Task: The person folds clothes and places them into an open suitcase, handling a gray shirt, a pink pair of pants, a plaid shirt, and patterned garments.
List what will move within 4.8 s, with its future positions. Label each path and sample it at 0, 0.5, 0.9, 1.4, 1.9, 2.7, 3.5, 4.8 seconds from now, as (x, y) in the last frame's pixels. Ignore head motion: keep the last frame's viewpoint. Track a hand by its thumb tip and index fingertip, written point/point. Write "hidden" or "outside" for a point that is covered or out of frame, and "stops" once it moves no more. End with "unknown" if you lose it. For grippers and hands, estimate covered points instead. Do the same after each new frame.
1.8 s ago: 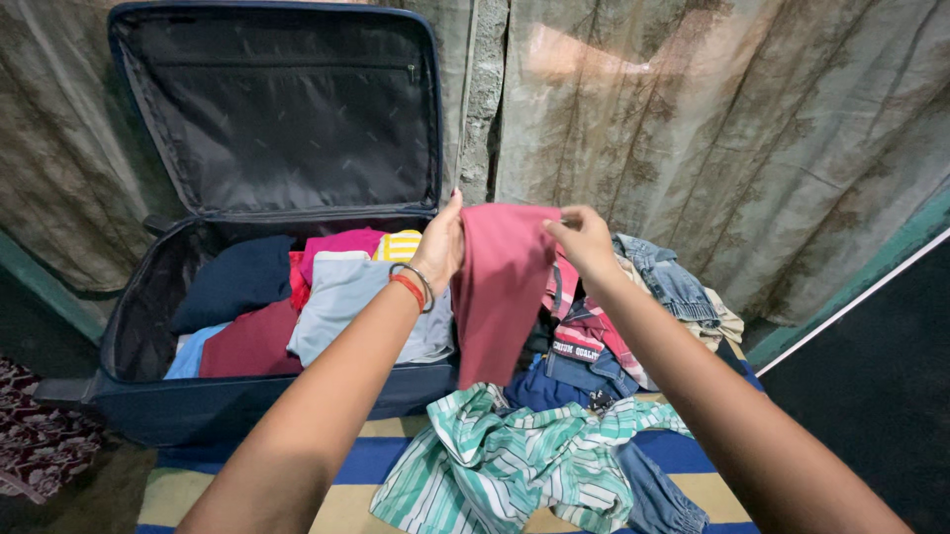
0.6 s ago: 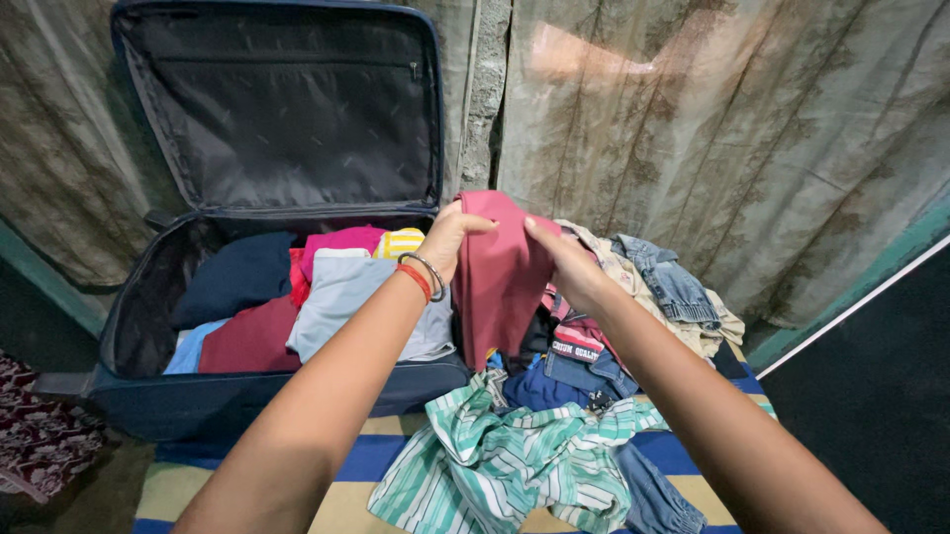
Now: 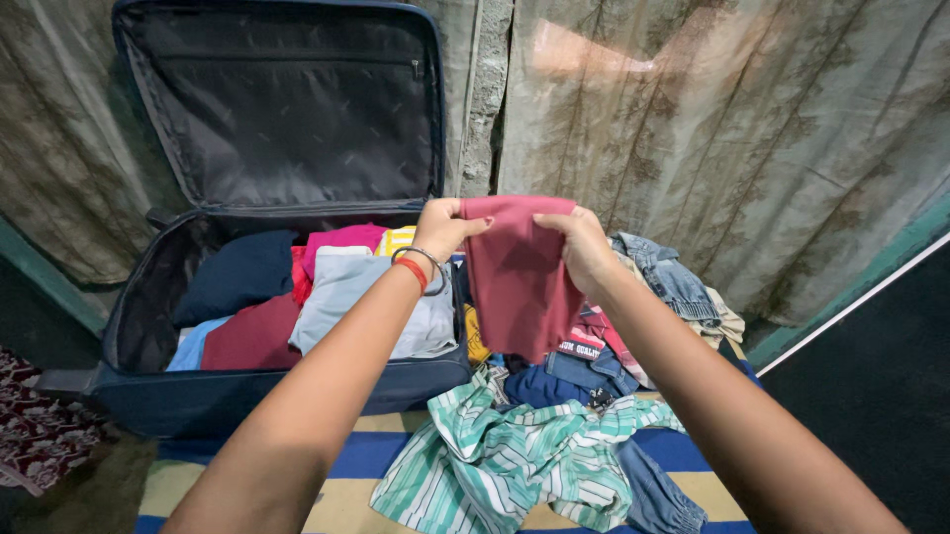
pink pants: (520, 274) (498, 257) (502, 258) (529, 273) (490, 250) (494, 256) (508, 234) (286, 207)
left hand: (491, 221)/(487, 216) (493, 203)/(483, 189) (486, 192)/(482, 177) (504, 203)/(496, 199) (461, 187)/(492, 190) (444, 158)/(485, 173) (477, 215)/(455, 200) (271, 211)/(258, 166)
right hand: (540, 219)/(532, 212) (542, 203)/(541, 205) (529, 205)/(549, 190) (534, 196)/(536, 181) (491, 215)/(502, 217) (505, 235)/(501, 227) (535, 215)/(531, 196) (303, 204)/(331, 167)

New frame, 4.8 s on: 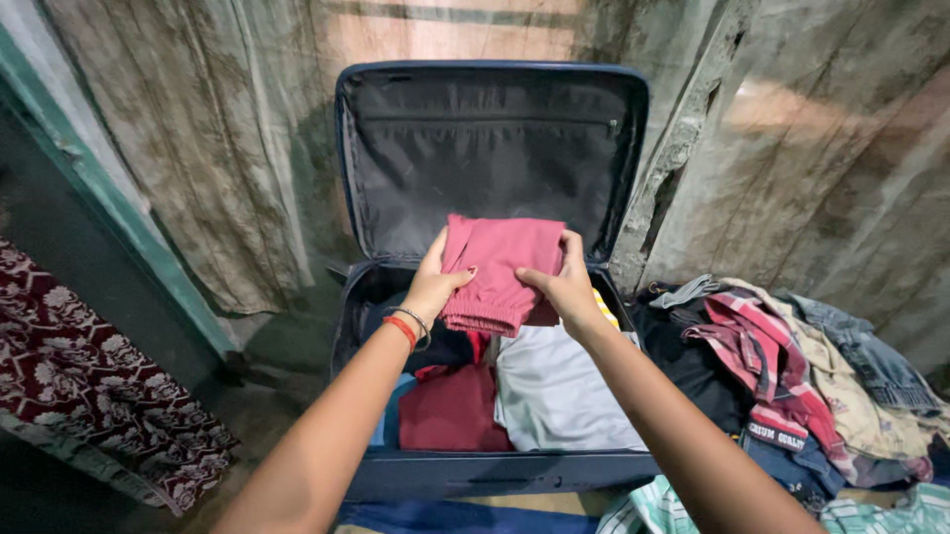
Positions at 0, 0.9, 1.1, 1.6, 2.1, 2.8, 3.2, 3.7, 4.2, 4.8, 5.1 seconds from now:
pink pants: (500, 273) (473, 310) (471, 313) (469, 311) (471, 312) (461, 322) stops
pink plaid shirt: (764, 371) (764, 371) (764, 371) (764, 371) (764, 371) (764, 371) (764, 371) (750, 355) (791, 363) (780, 370) (747, 366)
left hand: (474, 273)/(457, 225) (481, 356)/(467, 297) (480, 362)/(461, 304) (479, 364)/(460, 306) (480, 363)/(462, 313) (597, 311)/(591, 301) (719, 336)/(704, 313) (742, 376)/(719, 343) (771, 343)/(770, 294) (718, 274)/(725, 273) (681, 244)/(690, 241)
right hand: (518, 271)/(545, 232) (483, 331)/(488, 300) (483, 338)/(485, 309) (481, 340)/(483, 311) (486, 345)/(486, 313) (619, 350)/(616, 312) (744, 347)/(747, 336) (783, 362)/(790, 354) (800, 317)/(799, 315) (812, 318)/(809, 284) (818, 352)/(800, 340)

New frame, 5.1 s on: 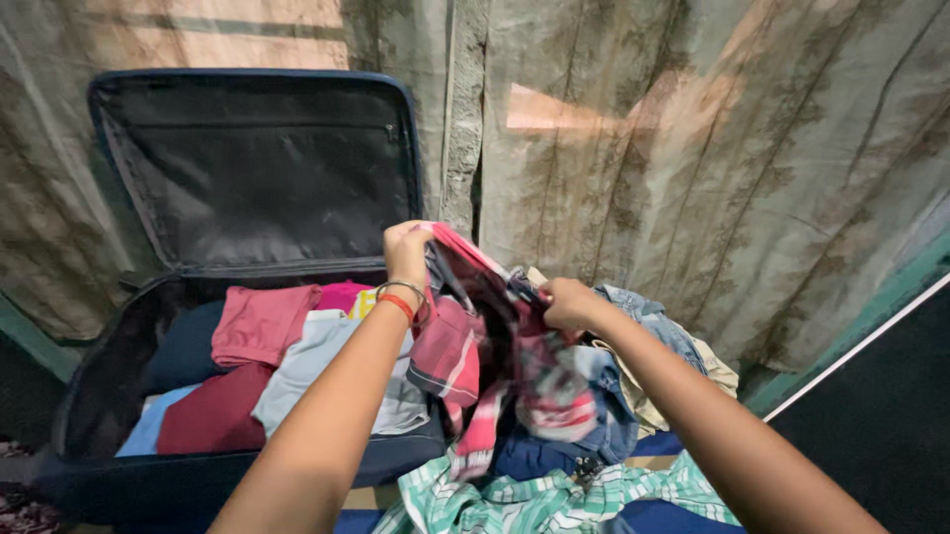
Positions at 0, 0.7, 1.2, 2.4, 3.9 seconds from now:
pink plaid shirt: (497, 338) (483, 340) (475, 314) (548, 351) (555, 319)
left hand: (430, 232)/(441, 229) (493, 268)/(493, 255) (420, 211)/(435, 207) (555, 281)/(551, 234) (462, 206)/(464, 195)
right hand: (556, 321)/(551, 313) (490, 240)/(473, 214) (549, 295)/(547, 287) (584, 249)/(562, 238) (603, 244)/(595, 245)

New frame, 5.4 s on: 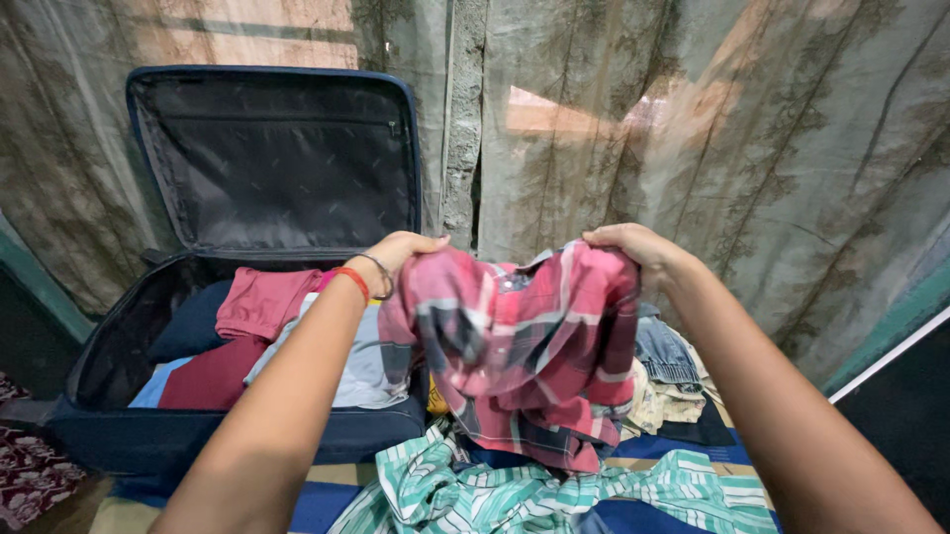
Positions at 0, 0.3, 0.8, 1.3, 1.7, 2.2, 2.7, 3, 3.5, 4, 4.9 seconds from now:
pink plaid shirt: (520, 344) (514, 337) (495, 339) (485, 334) (479, 322) (492, 278) (439, 280) (454, 296) (479, 293) (450, 323) (455, 312)
left hand: (444, 242)/(447, 254) (473, 255)/(485, 236) (485, 234)/(467, 221) (464, 252)/(484, 207) (438, 239)/(459, 206) (419, 245)/(420, 253) (335, 152)/(352, 161) (387, 241)/(390, 228) (418, 230)/(427, 244) (367, 211)/(384, 222) (438, 230)/(457, 245)
right hand: (586, 241)/(581, 249) (553, 228)/(554, 225) (493, 262)/(475, 245) (508, 290)/(515, 283) (507, 255)/(497, 247) (507, 160)/(504, 151) (468, 180)/(468, 194) (499, 207)/(506, 195) (490, 197)/(511, 164) (486, 233)/(482, 233) (420, 213)/(438, 212)

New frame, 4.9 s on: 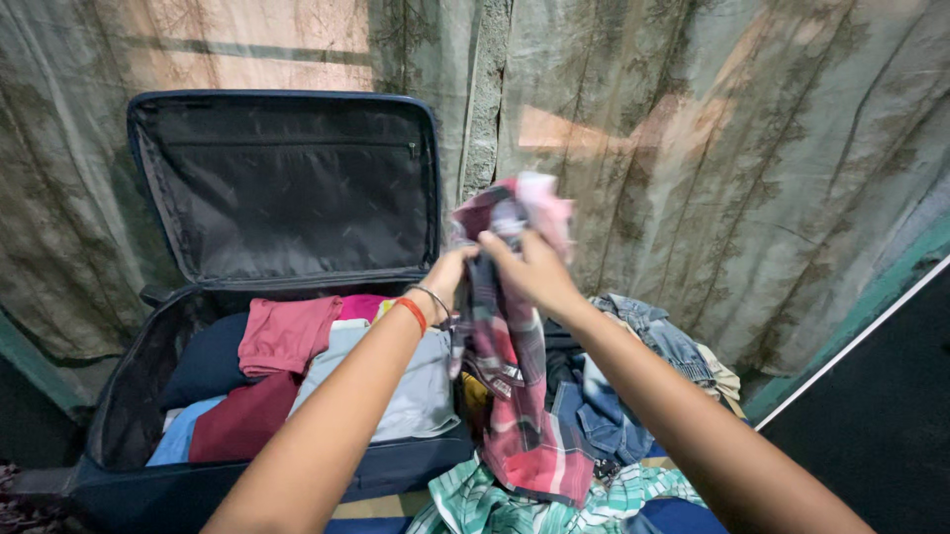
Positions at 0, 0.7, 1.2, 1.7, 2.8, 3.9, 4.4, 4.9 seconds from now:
pink plaid shirt: (508, 334) (487, 310) (493, 290) (480, 318) (511, 316) (530, 313) (513, 328) (498, 315)
left hand: (474, 250)/(491, 264) (438, 223)/(457, 223) (426, 207)/(455, 207) (375, 193)/(455, 202) (471, 256)/(451, 242) (493, 280)/(502, 285) (470, 254)/(477, 263) (461, 247)/(478, 259)
right hand: (487, 240)/(496, 235) (492, 287)/(510, 250) (498, 308)/(498, 270) (525, 267)/(510, 281) (548, 256)/(581, 255) (586, 217)/(572, 218) (585, 240)/(604, 229) (514, 304)/(520, 284)

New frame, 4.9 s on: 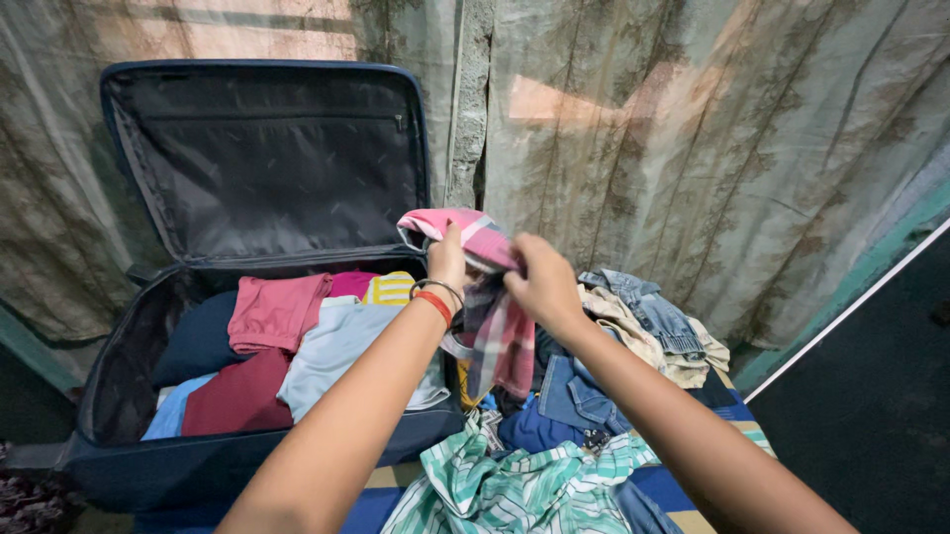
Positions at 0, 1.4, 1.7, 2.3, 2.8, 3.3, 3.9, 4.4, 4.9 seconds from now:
pink plaid shirt: (490, 289) (498, 286) (489, 265) (470, 277) (473, 310) (463, 321) (485, 328) (496, 323) (495, 312)
left hand: (452, 221)/(470, 233) (471, 268)/(435, 263) (448, 231)/(487, 269) (433, 256)/(445, 262) (376, 225)/(448, 245) (454, 286)/(456, 275) (456, 259)/(483, 259) (494, 295)/(496, 296) (437, 264)/(444, 264)
right hand: (505, 278)/(511, 257) (536, 236)/(532, 231) (495, 261)/(491, 246) (527, 272)/(521, 285) (494, 290)/(497, 285) (503, 311)/(474, 297) (495, 291)/(481, 263) (503, 279)/(508, 241) (520, 281)/(530, 236)

